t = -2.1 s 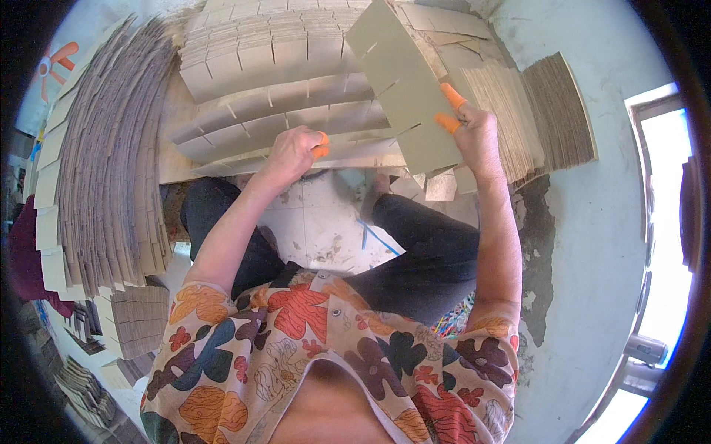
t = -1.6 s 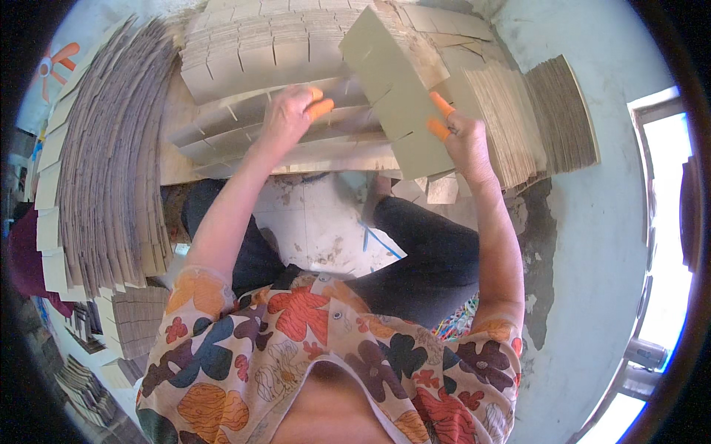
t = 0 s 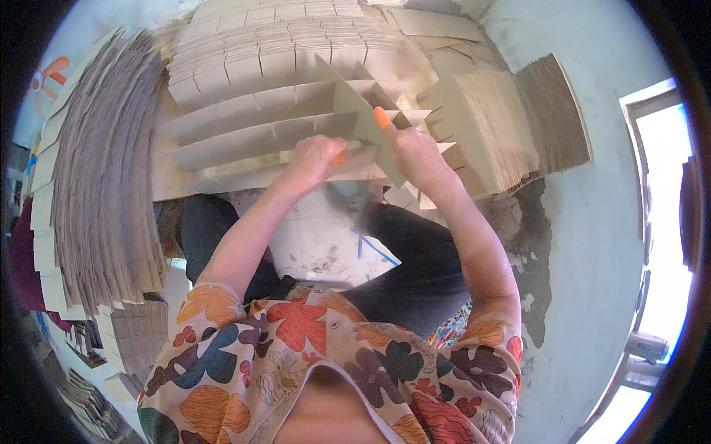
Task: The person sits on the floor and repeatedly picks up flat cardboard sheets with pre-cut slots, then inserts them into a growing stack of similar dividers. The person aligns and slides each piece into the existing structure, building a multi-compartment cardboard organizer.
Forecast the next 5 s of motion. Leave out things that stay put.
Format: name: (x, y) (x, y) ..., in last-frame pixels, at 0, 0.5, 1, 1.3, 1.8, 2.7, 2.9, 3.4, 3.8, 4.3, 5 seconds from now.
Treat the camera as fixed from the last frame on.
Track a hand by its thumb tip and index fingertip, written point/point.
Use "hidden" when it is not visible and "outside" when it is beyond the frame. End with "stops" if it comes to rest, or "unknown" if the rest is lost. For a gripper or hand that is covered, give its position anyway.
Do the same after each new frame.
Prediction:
cardboard divider grid: (309, 128) (329, 130) (327, 131) (325, 133) (324, 132) (315, 133) (315, 129) (305, 129) (300, 133) (289, 134) (286, 131)
short slotted cardboard sheet: (361, 120) (376, 127) (370, 135) (370, 135) (370, 135) (370, 135) (370, 135) (370, 135) (370, 135) (370, 135) hidden
short slotted cardboard sheet: hidden hidden hidden hidden hidden (500, 111) (488, 111) (443, 117) (419, 121) (411, 98) (350, 110)
left hand: (341, 160)/(340, 153) (340, 160)/(338, 154) (340, 166)/(333, 152) (332, 167)/(324, 150) (330, 168)/(322, 154) (319, 164)/(312, 154) (341, 157)/(333, 129) (372, 121)/(360, 100) (314, 138)/(305, 126) (313, 155)/(303, 141) (322, 161)/(320, 155)
right hand: (399, 154)/(384, 112) (394, 163)/(383, 133) (468, 147)/(478, 135) (467, 165)/(481, 149) (469, 155)/(475, 142) (518, 137)/(531, 134) (510, 135)/(519, 134) (464, 138)/(464, 139) (451, 133)/(453, 132) (452, 119)/(453, 112) (381, 127)/(386, 94)

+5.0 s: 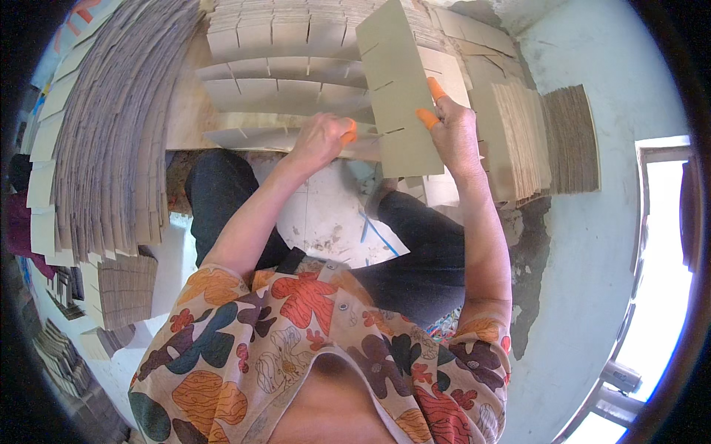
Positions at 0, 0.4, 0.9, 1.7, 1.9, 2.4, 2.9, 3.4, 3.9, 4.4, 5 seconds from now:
cardboard divider grid: (322, 100) (319, 100) (320, 98) (333, 102) (330, 103) (337, 103) (319, 99) (309, 99) (310, 96) (322, 94) (325, 100)
short slotted cardboard sheet: (398, 91) (383, 90) (365, 93) (367, 106) stops
short slotted cardboard sheet: (447, 89) (447, 89) (447, 89) (447, 89) (447, 89) (474, 119) (374, 87) (326, 87) (312, 93) (308, 91) (320, 106)
left hand: (353, 136)/(351, 130) (353, 136)/(350, 130) (353, 132)/(350, 128) (357, 134)/(355, 127) (355, 136)/(349, 127) (355, 137)/(348, 126) (310, 134)/(305, 124) (311, 130)/(308, 125) (312, 125)/(309, 122) (315, 127)/(312, 121) (312, 132)/(308, 128)
right hand: (421, 114)/(431, 84) (409, 116)/(413, 91) (389, 107)/(396, 102) (413, 110)/(423, 99) (457, 125)/(481, 113) (491, 123)/(490, 128) (402, 83)/(419, 49) (353, 82)/(354, 53) (331, 88)/(336, 78) (348, 135)/(345, 129) (348, 119)/(352, 113)

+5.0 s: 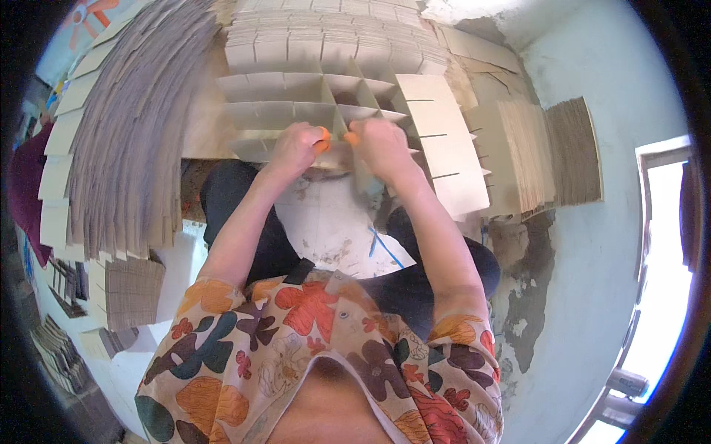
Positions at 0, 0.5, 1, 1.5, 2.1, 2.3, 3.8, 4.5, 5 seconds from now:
cardboard divider grid: (339, 115) (345, 120) (347, 121) (321, 116) (304, 117) (293, 115) (337, 120) stops
short slotted cardboard sheet: (442, 142) (445, 146) (476, 138) (365, 101) (311, 98) (309, 99) (301, 125) stops
short slotted cardboard sheet: hidden hidden hidden hidden (446, 143) (446, 143) (446, 143) (471, 135) (479, 108)
left hand: (326, 146)/(322, 141) (326, 147)/(322, 140) (327, 144)/(324, 134) (287, 146)/(285, 136) (290, 143)/(288, 138) (287, 143)/(286, 142) (286, 142)/(288, 137) (285, 141)/(287, 134) (281, 144)/(274, 125)
right hand: (361, 133)/(365, 128) (462, 150)/(472, 152) (502, 140)/(499, 141) (392, 93)/(404, 61) (323, 87)/(327, 62) (319, 86)/(321, 62) (337, 143)/(335, 133) (487, 141)/(487, 145) (502, 113)/(502, 109)

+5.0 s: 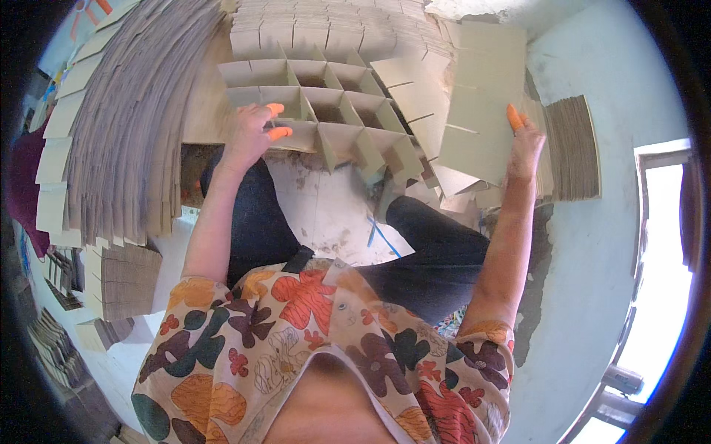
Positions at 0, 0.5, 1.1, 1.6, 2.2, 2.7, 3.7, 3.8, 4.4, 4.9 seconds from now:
cardboard divider grid: (339, 109) (288, 101) (324, 113) (326, 92) (338, 106) (338, 103) (380, 89) (379, 82) (74, 57) (79, 66)
short slotted cardboard sheet: (484, 102) (306, 77) (278, 83) (276, 101) (273, 108) hidden hidden hidden hidden hidden
short slotted cardboard sheet: (417, 111) (417, 111) (417, 111) (417, 111) (417, 111) (417, 111) (560, 163) (555, 158) (521, 139) (497, 130)
left hand: (286, 129)/(280, 110) (262, 128)/(260, 120) (265, 126)/(264, 120) (270, 124)/(268, 119) (267, 123)/(263, 107) (289, 104)/(304, 60) (276, 81)/(270, 70) (269, 76)/(261, 64) unknown
right hand: (506, 108)/(506, 105) (322, 62)/(333, 28) (286, 65)/(286, 51) (276, 91)/(278, 87) (283, 101)/(285, 95) (343, 123)/(362, 114) (564, 172)/(567, 183) (560, 169)/(562, 180) (535, 148)/(533, 154) (520, 139)/(523, 132)

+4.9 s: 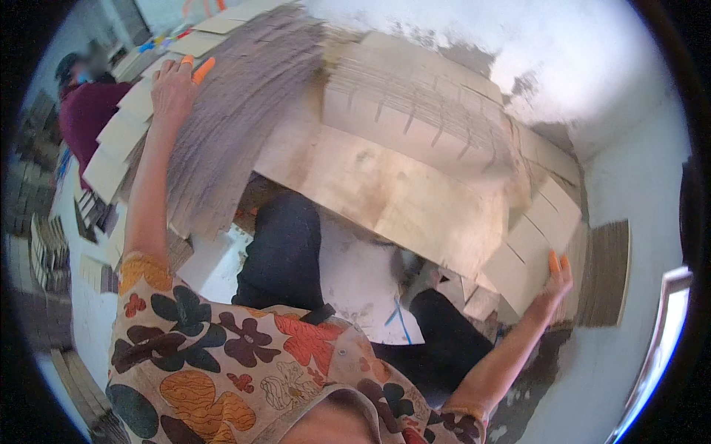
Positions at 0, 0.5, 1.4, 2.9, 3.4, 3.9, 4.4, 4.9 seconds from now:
short slotted cardboard sheet: (533, 244) (529, 211) (533, 201) (529, 200) (516, 193) (501, 179) (505, 184) (509, 178)
long slotted cardboard strip: hidden (417, 141) (414, 139) (405, 191) (408, 195) (411, 203) (441, 210) (440, 210)
left hand: (198, 74)/(188, 68) (454, 157)/(455, 140) (468, 150)/(469, 147) (465, 206)/(465, 209) (466, 208)/(469, 209) (470, 219)/(469, 216) (463, 153)/(470, 140) (465, 156)/(469, 155)
right hand: (554, 255)/(559, 249) (539, 225)/(556, 218) (539, 216)/(558, 212) (534, 213)/(554, 204) (506, 229)/(532, 206) (500, 234)/(513, 204) (495, 229)/(508, 218) (494, 225)/(516, 209)

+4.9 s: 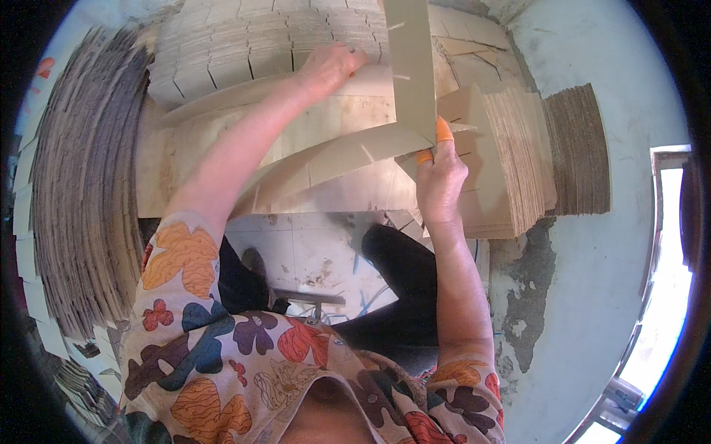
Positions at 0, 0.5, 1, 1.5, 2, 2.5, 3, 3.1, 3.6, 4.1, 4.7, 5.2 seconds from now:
short slotted cardboard sheet: (413, 80) (415, 84) (420, 96) (414, 98) (409, 95) (408, 97) (412, 108) (417, 110) (402, 138) (419, 152) stops
long slotted cardboard strip: (333, 158) (339, 162) (336, 167) (350, 163) (344, 164) (345, 165) (338, 176) (337, 179) (326, 205) (320, 183) stops
long slotted cardboard strip: (278, 87) (281, 102) (336, 113) (350, 115) (343, 115) (342, 117) (338, 132) (337, 135) (309, 161) (305, 152) stops
long slotted cardboard strip: hidden hidden hidden (270, 75) (266, 74) (269, 76) (278, 84) (301, 81) (271, 121) (289, 120) stops
small bunch of slotted cardboard sheets: hidden hidden hidden hidden hidden hidden hidden hidden (473, 164) (473, 164) (476, 162) (493, 149)
left hand: (346, 68)/(352, 65) (357, 80)/(361, 78) (385, 87)/(370, 76) (345, 58)/(347, 39) (346, 55)/(343, 53) (349, 52)/(350, 54) (362, 55)/(360, 57) (371, 61)/(368, 63) (348, 104)/(344, 95) (304, 210)/(296, 170) (294, 187)/(295, 173) (302, 189)/(297, 177)
right hand: (416, 146)/(439, 116) (419, 149)/(442, 117) (423, 159)/(439, 126) (419, 165)/(434, 127) (420, 167)/(433, 126) (418, 168)/(434, 127) (420, 166)/(431, 132) (424, 171)/(435, 134) (435, 172)/(431, 166) (495, 177)/(508, 160) (503, 200)/(515, 195) (519, 186)/(522, 190)

